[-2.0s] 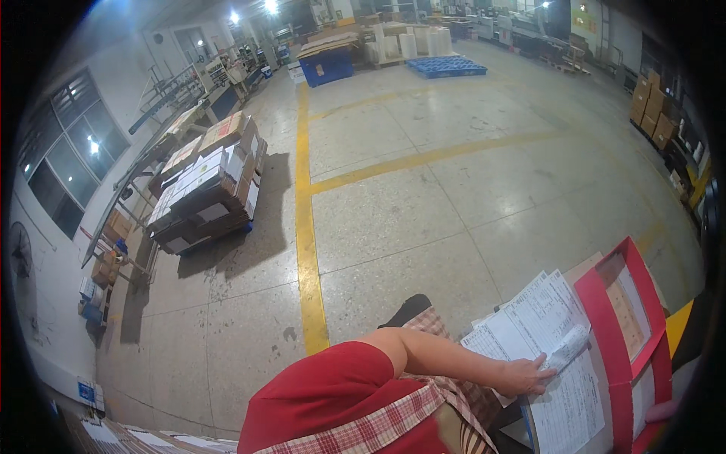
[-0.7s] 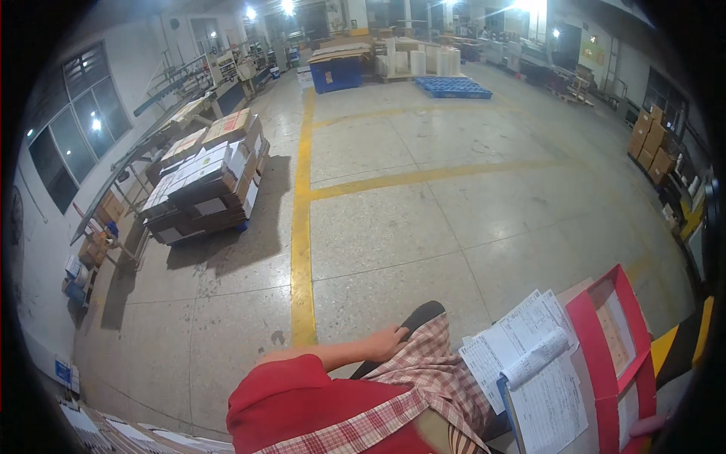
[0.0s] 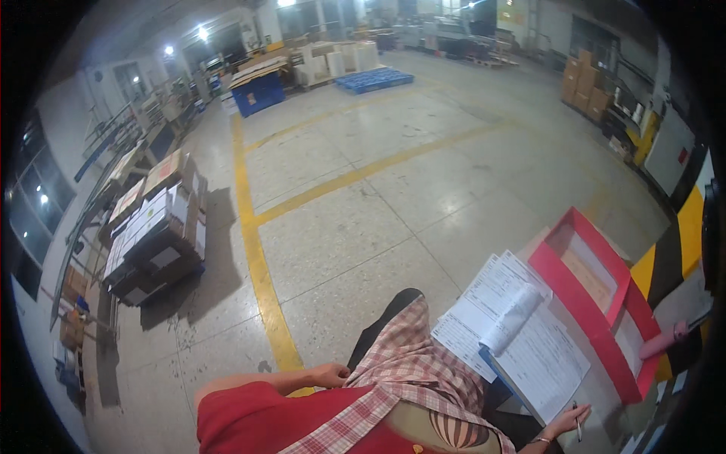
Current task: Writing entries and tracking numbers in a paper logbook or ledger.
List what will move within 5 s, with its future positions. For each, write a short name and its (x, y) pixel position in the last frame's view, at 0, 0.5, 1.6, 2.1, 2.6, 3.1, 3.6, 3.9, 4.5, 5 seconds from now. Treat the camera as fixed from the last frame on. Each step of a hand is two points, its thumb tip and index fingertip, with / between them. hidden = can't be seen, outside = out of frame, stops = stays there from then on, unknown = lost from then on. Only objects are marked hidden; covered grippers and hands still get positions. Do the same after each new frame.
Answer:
left hand: (353, 381)/(349, 376) (351, 382)/(344, 375) (530, 415)/(553, 405) (532, 414)/(555, 406) (532, 414)/(553, 408) stops
right hand: (586, 406)/(585, 403) (565, 417)/(570, 408) (579, 389)/(568, 401) (577, 389)/(569, 401) (577, 388)/(570, 399) (579, 392)/(571, 401) stops

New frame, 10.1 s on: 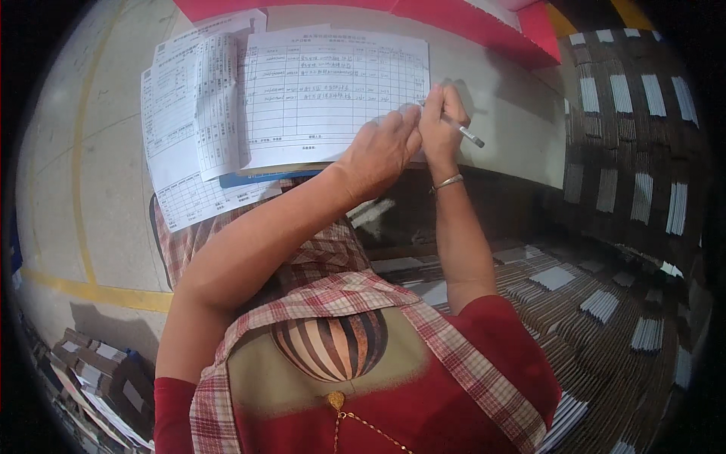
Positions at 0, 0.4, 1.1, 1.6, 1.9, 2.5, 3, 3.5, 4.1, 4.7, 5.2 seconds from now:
right hand: (434, 86)/(435, 102) (432, 87)/(434, 103) (440, 87)/(438, 104) (439, 86)/(440, 105) (439, 87)/(438, 103) (439, 87)/(438, 103) (449, 88)/(447, 108) (441, 88)/(442, 105) stops

